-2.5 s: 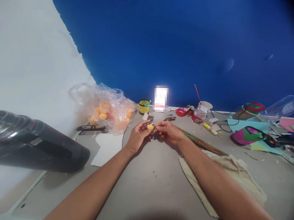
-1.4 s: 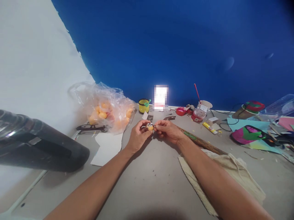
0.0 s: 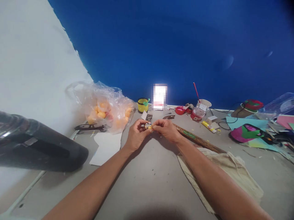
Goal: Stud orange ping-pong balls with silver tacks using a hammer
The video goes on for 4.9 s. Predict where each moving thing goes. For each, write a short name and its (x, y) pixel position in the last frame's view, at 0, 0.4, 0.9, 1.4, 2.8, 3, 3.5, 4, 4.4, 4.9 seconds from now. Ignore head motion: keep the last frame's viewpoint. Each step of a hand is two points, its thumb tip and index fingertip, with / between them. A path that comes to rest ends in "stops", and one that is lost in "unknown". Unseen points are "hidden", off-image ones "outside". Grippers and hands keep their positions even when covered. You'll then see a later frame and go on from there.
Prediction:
wooden-handled claw hammer: (191, 136) (191, 136) (191, 136) (191, 136) (191, 136) (191, 136) (192, 136) (191, 133) (185, 124) (183, 127)
left hand: (154, 129)/(149, 125) (154, 129)/(148, 123) (153, 128)/(147, 123) (152, 126)/(146, 121) (150, 125)/(147, 122) (149, 126)/(146, 124) (145, 123)/(146, 120) (149, 127)/(147, 121) (149, 130)/(147, 121) (151, 131)/(150, 122)
right hand: (152, 128)/(152, 129) (153, 127)/(152, 129) (152, 125)/(152, 127) (149, 123)/(151, 126) (151, 121)/(153, 126) (150, 123)/(153, 128) (161, 119)/(162, 122) (168, 125)/(169, 124) (166, 118)/(166, 116) (163, 121)/(162, 118)

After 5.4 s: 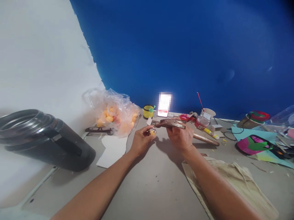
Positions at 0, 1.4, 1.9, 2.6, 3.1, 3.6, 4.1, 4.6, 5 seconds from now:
right hand: (167, 126)/(165, 123) (167, 127)/(166, 127) (167, 129)/(166, 128) (166, 131)/(165, 129) (167, 129)/(166, 128) (167, 128)/(166, 126) (165, 130)/(164, 128) (167, 129)/(166, 127) (167, 128)/(166, 126)

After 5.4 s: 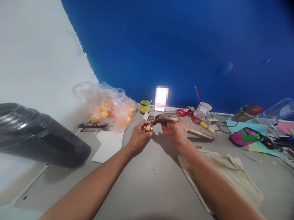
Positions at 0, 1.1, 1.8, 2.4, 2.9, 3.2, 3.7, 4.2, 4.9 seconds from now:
tack-studded orange ping-pong ball: (147, 128) (149, 128) (148, 128) (149, 124) (156, 129) (159, 128) (155, 131) (150, 127) (153, 125)
wooden-handled claw hammer: (183, 128) (182, 129) (183, 128) (194, 134) (196, 134) (197, 133) (195, 136) (192, 134) (192, 134)
left hand: (153, 133)/(152, 125) (155, 132)/(154, 126) (155, 132)/(152, 127) (152, 127)/(151, 123) (156, 140)/(158, 124) (161, 142)/(165, 128) (156, 136)/(156, 128) (153, 133)/(151, 121) (155, 126)/(155, 123)
right hand: (163, 123)/(163, 120) (162, 124)/(162, 122) (162, 123)/(162, 120) (170, 123)/(170, 120) (172, 123)/(173, 121) (172, 122)/(175, 119) (170, 124)/(173, 122) (154, 126)/(152, 126) (154, 130)/(152, 123)

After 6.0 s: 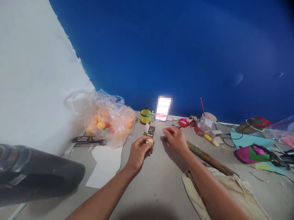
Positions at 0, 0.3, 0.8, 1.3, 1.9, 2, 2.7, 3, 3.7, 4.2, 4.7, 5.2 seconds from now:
left hand: (152, 143)/(152, 140) (155, 145)/(154, 144) (157, 145)/(155, 144) (156, 146)/(155, 143) (156, 145)/(155, 143) (156, 146)/(155, 143) (149, 139)/(150, 134) (151, 146)/(152, 136) (152, 143)/(152, 136) (155, 146)/(153, 138) stops
right hand: (164, 130)/(162, 133) (150, 130)/(151, 130) (149, 130)/(149, 133) (149, 130)/(149, 132) (152, 129)/(151, 130) (152, 129)/(151, 130) (156, 127)/(158, 129) (156, 141)/(157, 141) (157, 144)/(158, 145) (157, 143)/(157, 144) (156, 145)/(157, 144) (156, 146)/(157, 146)

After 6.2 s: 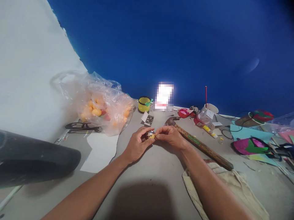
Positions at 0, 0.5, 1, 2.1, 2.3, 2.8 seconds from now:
left hand: (155, 138)/(155, 130) (154, 137)/(152, 130) (153, 135)/(150, 129) (157, 138)/(155, 128) (155, 137)/(156, 127) (149, 133)/(153, 128)
right hand: (156, 137)/(156, 137) (153, 135)/(155, 137) (153, 134)/(154, 136) (153, 133)/(156, 134) (158, 128)/(159, 133) (159, 126)/(162, 130)

